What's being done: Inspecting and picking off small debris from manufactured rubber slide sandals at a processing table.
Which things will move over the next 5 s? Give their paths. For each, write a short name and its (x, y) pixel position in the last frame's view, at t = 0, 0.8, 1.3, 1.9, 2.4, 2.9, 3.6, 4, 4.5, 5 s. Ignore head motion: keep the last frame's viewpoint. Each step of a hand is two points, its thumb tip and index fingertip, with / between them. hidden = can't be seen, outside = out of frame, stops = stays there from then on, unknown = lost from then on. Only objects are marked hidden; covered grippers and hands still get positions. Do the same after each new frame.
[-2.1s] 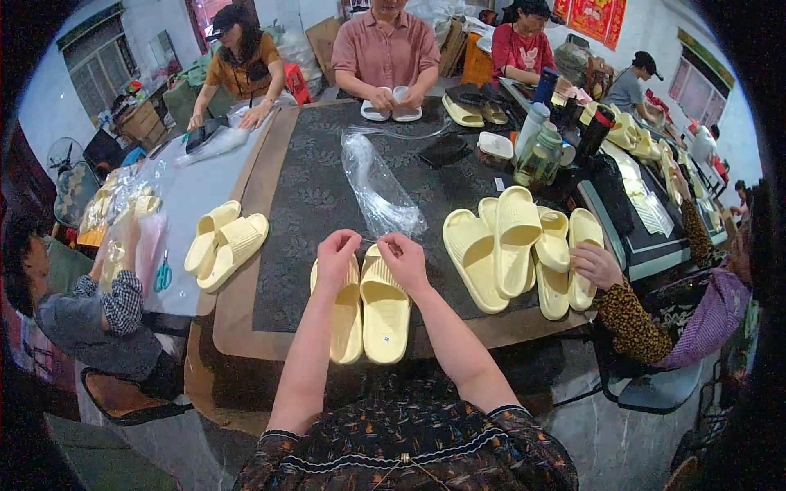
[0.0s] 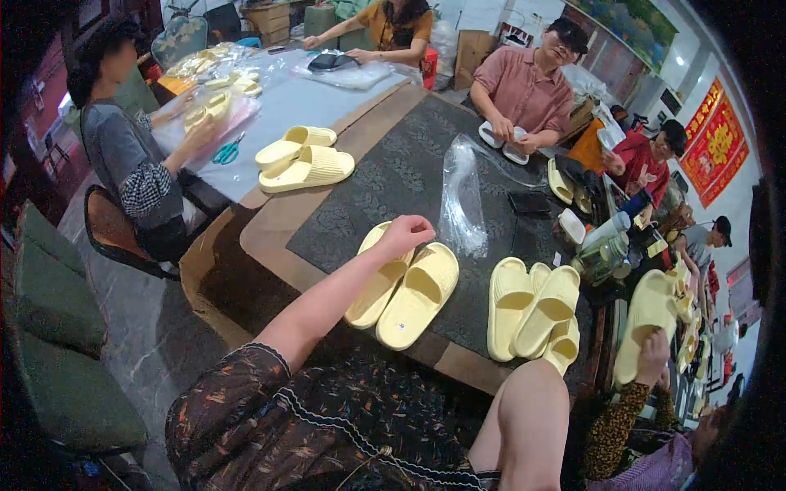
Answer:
right hand: (657, 349)/(657, 337) (619, 435)/(622, 427) outside outside (430, 239)/(433, 238) (438, 237)/(439, 238) stops

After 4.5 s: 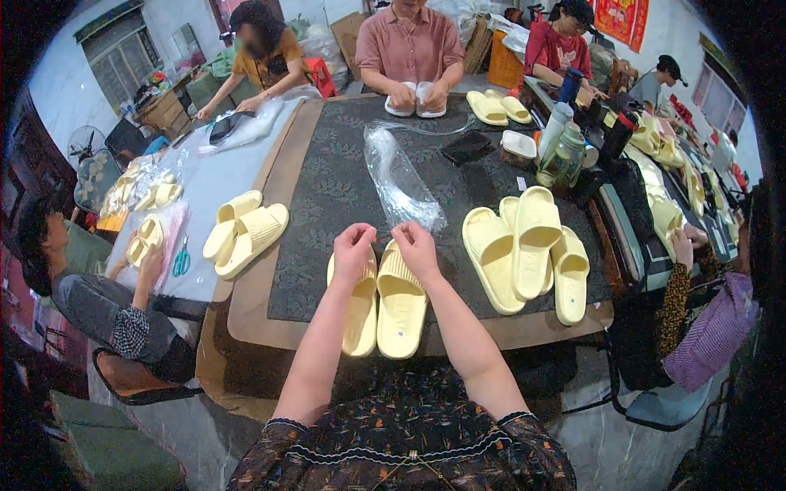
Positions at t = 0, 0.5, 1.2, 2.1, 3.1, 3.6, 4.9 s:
pair of pale yellow slide sandals: (145, 241) (145, 241) (145, 241) (145, 241) (145, 241) (145, 241) (269, 188)
left hand: (374, 231)/(375, 231) (384, 235)/(383, 235) (376, 230)/(376, 230) (378, 233)/(379, 232) (375, 229)/(376, 229) (352, 220)/(357, 220) (241, 207)/(244, 202)
right hand: (394, 233)/(395, 233) (394, 232)/(395, 233) (395, 232)/(396, 233) (396, 231)/(397, 233) (399, 231)/(401, 231) (381, 300)/(396, 297) (378, 290)/(394, 291)

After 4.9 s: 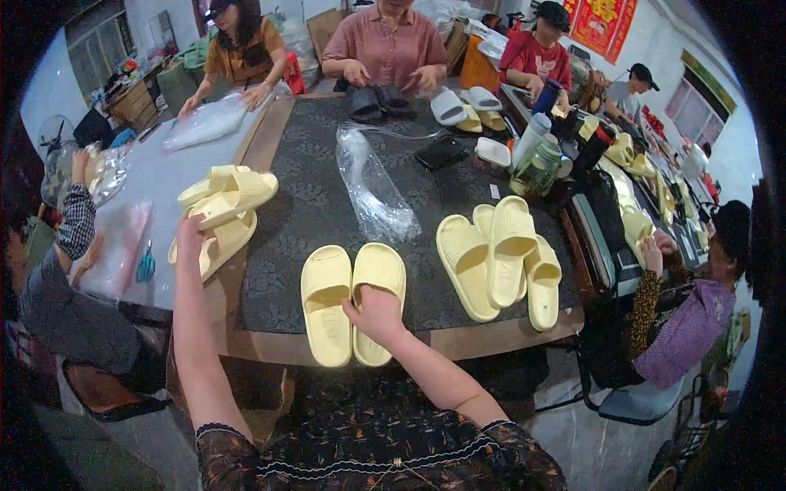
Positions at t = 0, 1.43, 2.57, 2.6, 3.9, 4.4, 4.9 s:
pair of pale yellow slide sandals: (352, 302) (551, 243) (553, 252) stops
pair of pale yellow slide sandals: (228, 194) (336, 245) (371, 326) (371, 326) (364, 336) stops
left hand: (200, 214)/(203, 209) (334, 316)/(329, 296) (344, 306)/(345, 289) (347, 310)/(345, 292) (355, 256)/(354, 252) stops
right hand: (346, 300)/(362, 300) (560, 235)/(572, 232) (413, 307)/(416, 292) (413, 308)/(416, 293) (369, 257)/(368, 258) (369, 262)/(370, 253) (373, 257)/(375, 254)

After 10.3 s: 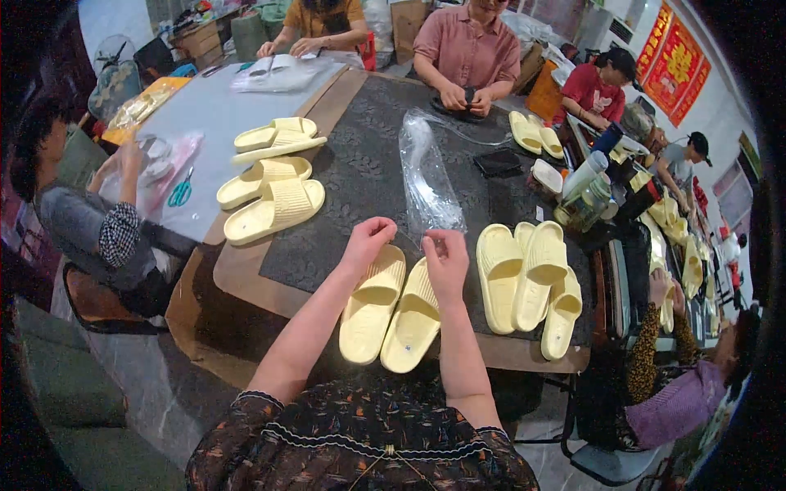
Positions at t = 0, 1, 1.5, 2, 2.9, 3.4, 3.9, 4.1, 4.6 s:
pair of pale yellow slide sandals: (393, 311) (400, 305) (390, 304) (539, 298) (584, 294) stops
pair of pale yellow slide sandals: (271, 201) (271, 201) (278, 208) (316, 240) (379, 289) stops
left hand: (395, 228)/(396, 228) (298, 222)/(282, 196) (276, 222)/(265, 212) (322, 271)/(309, 250) (368, 273)/(368, 251) (398, 246)/(395, 231) (401, 236)/(400, 233) (405, 222)/(403, 218) (404, 222)/(404, 218)
right hand: (428, 238)/(432, 235) (399, 304)/(414, 306) (394, 312)/(407, 309) (552, 315)/(561, 305) (559, 268)/(569, 257) (410, 247)/(425, 252) (412, 240)/(421, 239) (410, 239)/(419, 233) (417, 233)/(417, 233)

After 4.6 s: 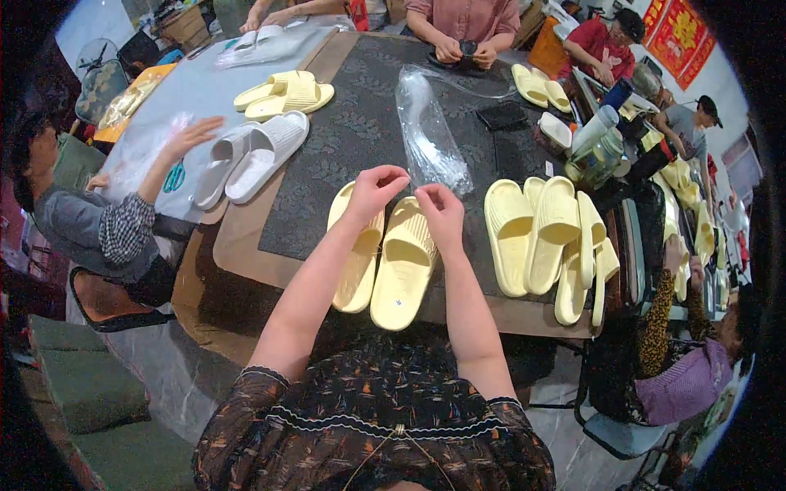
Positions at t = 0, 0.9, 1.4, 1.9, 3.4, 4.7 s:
left hand: (406, 181)/(406, 177) (407, 185)/(408, 183) (407, 195)/(406, 194) (408, 191)/(408, 194) (408, 192)/(408, 194) (409, 186)/(407, 185)

